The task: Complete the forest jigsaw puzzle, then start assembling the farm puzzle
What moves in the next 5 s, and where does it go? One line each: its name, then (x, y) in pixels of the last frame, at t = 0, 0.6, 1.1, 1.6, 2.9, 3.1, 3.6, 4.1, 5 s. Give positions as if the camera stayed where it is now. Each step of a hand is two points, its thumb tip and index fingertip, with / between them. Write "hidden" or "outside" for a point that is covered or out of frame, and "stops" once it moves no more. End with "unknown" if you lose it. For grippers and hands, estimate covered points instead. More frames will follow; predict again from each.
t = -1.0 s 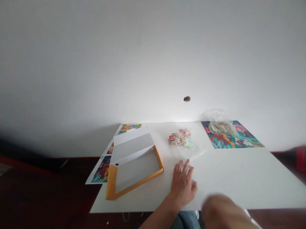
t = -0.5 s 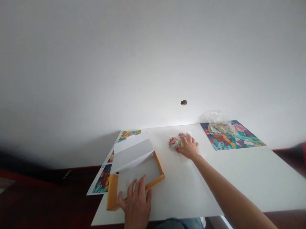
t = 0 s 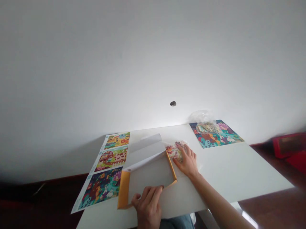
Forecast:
open orange cardboard box: (147, 173) (206, 159) (222, 157) (238, 155) stops
clear plastic bag: (180, 155) (180, 162) (180, 162) (180, 162) (161, 157) (162, 156) (161, 154) (161, 153) (162, 150)
pile of colorful farm puzzle pieces: (175, 151) (172, 156) (172, 156) (172, 156) (156, 163) (157, 163) (157, 163) (156, 162) (157, 161)
left hand: (154, 194)/(163, 189) (176, 189)/(179, 177) (129, 190)/(123, 177) (142, 185)/(141, 169) (149, 144)/(151, 146) (148, 144)/(151, 147) (148, 146)/(150, 149) (147, 147)/(148, 148) (146, 145)/(147, 143)
right hand: (177, 158)/(179, 147) (224, 174)/(222, 166) unknown

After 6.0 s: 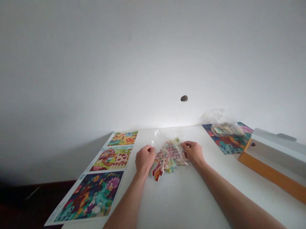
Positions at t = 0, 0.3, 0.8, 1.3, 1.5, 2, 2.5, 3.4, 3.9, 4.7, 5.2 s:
clear plastic bag: (169, 151) (169, 149) (169, 145) (169, 144) (169, 143) (170, 143) (170, 145) (170, 139) (170, 137) stops
pile of colorful farm puzzle pieces: (168, 158) (168, 158) (168, 154) (168, 153) (168, 154) (169, 155) (168, 157) (167, 156) (166, 159) (165, 163) (165, 164)
left hand: (152, 148)/(154, 152) (152, 146)/(154, 148) (151, 144)/(153, 144) (152, 143)/(154, 142) (152, 143)/(154, 143) (155, 145)/(155, 142) (155, 145)/(156, 146) (152, 144)/(153, 143) (153, 143)/(154, 144) (153, 143)/(154, 144) (152, 143)/(153, 142)
right hand: (183, 143)/(182, 148) (184, 141)/(183, 143) (186, 138)/(183, 137) (187, 138)/(184, 136) (187, 138)/(184, 136) (187, 139)/(185, 137) (188, 143)/(185, 139) (188, 140)/(187, 141) stops

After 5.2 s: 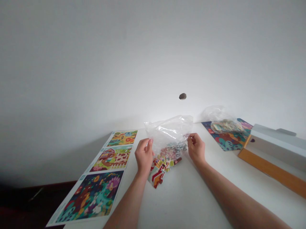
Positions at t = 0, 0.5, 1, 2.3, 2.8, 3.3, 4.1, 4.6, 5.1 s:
clear plastic bag: (169, 134) (176, 130) (179, 135) hidden hidden hidden (292, 154) stops
pile of colorful farm puzzle pieces: (165, 162) (163, 165) (163, 165) (163, 165) (163, 165) (163, 165) (165, 165) (172, 159) (171, 160)
left hand: (152, 141)/(153, 141) (153, 142)/(155, 139) (158, 146)/(160, 142) (157, 146)/(159, 138) (156, 147)/(158, 139) (158, 146)/(160, 141) (167, 152)/(170, 145) (177, 160)/(171, 143) (174, 163)/(177, 148)
right hand: (189, 138)/(188, 138) (193, 136)/(193, 136) (193, 137)/(193, 135) unknown

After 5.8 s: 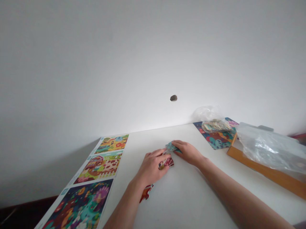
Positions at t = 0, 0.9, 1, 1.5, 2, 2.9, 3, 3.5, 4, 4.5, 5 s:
small stack of teal-backed puzzle pieces: (173, 148) (180, 141) (180, 141) (176, 143) (174, 151) (175, 150) (174, 150) (174, 150) (179, 152) (172, 154) (172, 158)
left hand: (167, 166)/(172, 156) (167, 166)/(172, 156) (167, 166)/(172, 156) (168, 166)/(167, 146) (168, 167)/(168, 150) (167, 168)/(167, 148) (167, 168)/(167, 148) (167, 167)/(165, 145) (154, 155)/(160, 149) (168, 164)/(163, 150) (165, 173)/(162, 149)
right hand: (175, 151)/(170, 144) (180, 140)/(182, 137) (179, 141)/(182, 138) (175, 146)/(177, 142) (173, 156)/(171, 149) (171, 154)/(170, 147) (171, 155)/(170, 147) (171, 154)/(171, 148) (180, 148)/(177, 145) (171, 156)/(168, 147) (170, 168)/(168, 148)

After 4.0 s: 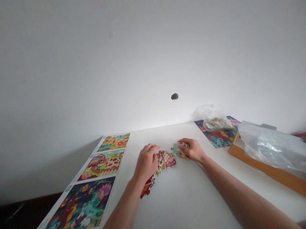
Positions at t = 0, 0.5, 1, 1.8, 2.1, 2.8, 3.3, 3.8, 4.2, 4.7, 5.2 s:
pile of colorful farm puzzle pieces: (162, 164) (165, 158) (163, 157) (164, 153) (164, 148) (164, 146) stops
small stack of teal-backed puzzle pieces: (180, 150) (173, 153) (173, 156) hidden hidden hidden hidden hidden hidden hidden hidden
left hand: (155, 154)/(160, 148) (169, 162)/(164, 148) (166, 171)/(163, 147) (164, 157)/(155, 144) (164, 154)/(158, 142) (163, 155)/(162, 151) (166, 158)/(167, 162) (156, 155)/(157, 157) (167, 160)/(167, 164) (167, 158)/(168, 164) (150, 150)/(149, 143)
right hand: (180, 146)/(178, 144) (172, 154)/(169, 145) (171, 166)/(169, 146) (170, 163)/(173, 142) (170, 156)/(170, 140) (175, 154)/(175, 146) (175, 157)/(173, 159) (177, 146)/(179, 139) (178, 144)/(179, 141) (182, 142)/(181, 139) (181, 142)/(180, 139)

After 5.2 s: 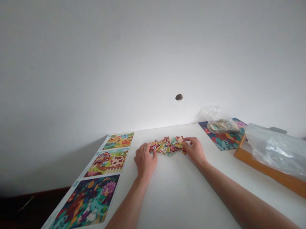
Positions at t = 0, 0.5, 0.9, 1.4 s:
left hand: (153, 150)/(153, 143) (164, 156)/(163, 145) (166, 159)/(167, 146) (162, 155)/(161, 149)
right hand: (184, 143)/(183, 140) (180, 150)/(175, 142) (177, 152)/(174, 144) (178, 152)/(175, 144)

